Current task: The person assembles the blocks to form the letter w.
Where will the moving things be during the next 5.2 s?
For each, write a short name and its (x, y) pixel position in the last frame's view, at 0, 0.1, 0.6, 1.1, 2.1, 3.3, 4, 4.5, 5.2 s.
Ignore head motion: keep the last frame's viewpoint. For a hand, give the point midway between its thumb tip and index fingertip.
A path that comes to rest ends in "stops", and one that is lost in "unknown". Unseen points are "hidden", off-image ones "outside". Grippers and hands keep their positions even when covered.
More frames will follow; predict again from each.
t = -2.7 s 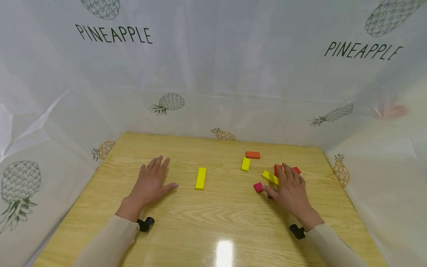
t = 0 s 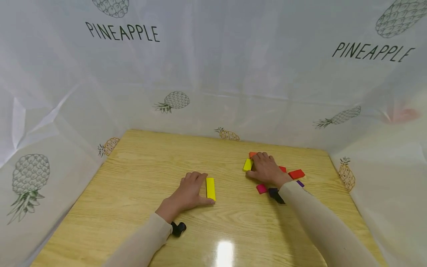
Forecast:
short yellow block: (248, 165) (247, 165) (247, 165) (219, 163) (208, 167) (208, 170) stops
right hand: (252, 168) (252, 168) (251, 168) (223, 164) (210, 167) (213, 169) (234, 170) (257, 179) (265, 191)

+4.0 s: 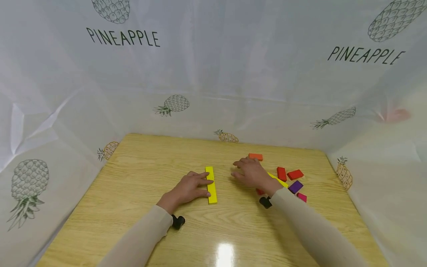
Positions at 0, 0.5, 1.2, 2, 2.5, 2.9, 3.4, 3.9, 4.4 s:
pink square block: (260, 191) (260, 191) (261, 189) (242, 191) (227, 200) (222, 206) stops
right hand: (234, 171) (257, 181) (265, 192) (247, 194) (230, 205) (225, 210) stops

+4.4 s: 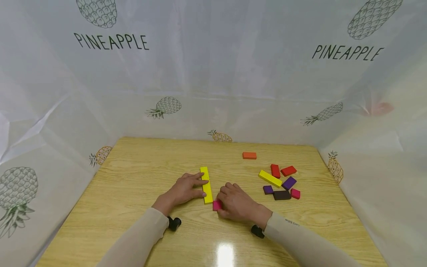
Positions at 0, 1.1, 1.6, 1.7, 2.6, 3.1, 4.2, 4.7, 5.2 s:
dark brown block: (282, 195) (282, 195) (282, 195) (281, 193) (280, 197) (283, 196) (276, 196) (253, 188) (230, 191)
right hand: (220, 209) (233, 199) (278, 193) (282, 193) (280, 200) (287, 200) (282, 200) (257, 192) (234, 195)

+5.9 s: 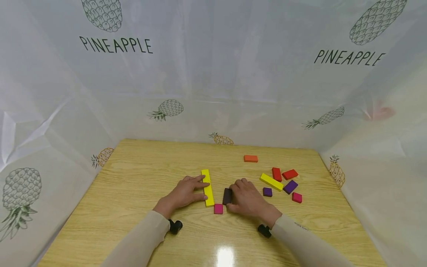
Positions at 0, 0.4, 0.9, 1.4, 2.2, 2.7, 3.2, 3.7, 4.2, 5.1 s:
right hand: (230, 200) (229, 200) (229, 200) (229, 201) (229, 201) (229, 199) (244, 174) (246, 161) (250, 165) (254, 166)

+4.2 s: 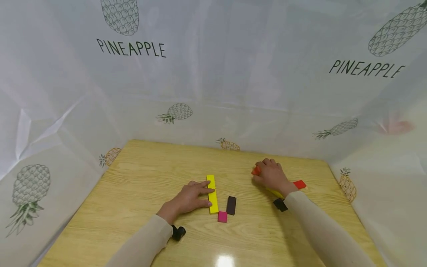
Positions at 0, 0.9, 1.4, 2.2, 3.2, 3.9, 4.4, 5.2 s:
orange block: (256, 171) (256, 170) (253, 172) (234, 183) (233, 188) stops
right hand: (257, 173) (262, 174) (258, 176) (238, 186) (237, 189) (237, 191) (237, 191) (241, 188)

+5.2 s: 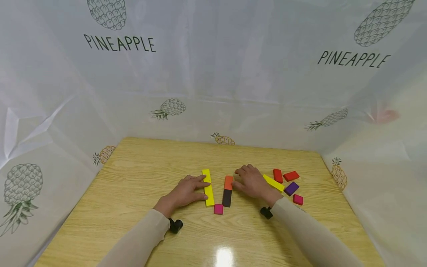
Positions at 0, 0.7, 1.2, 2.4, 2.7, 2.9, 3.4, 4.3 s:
purple square block: hidden hidden hidden (274, 194) (272, 194) (272, 194) (256, 182) (237, 174)
left hand: (209, 194) (214, 187) (233, 198) stops
right hand: (235, 181) (247, 179) (268, 186) (279, 199) (279, 198) (278, 197) (261, 185) (242, 176)

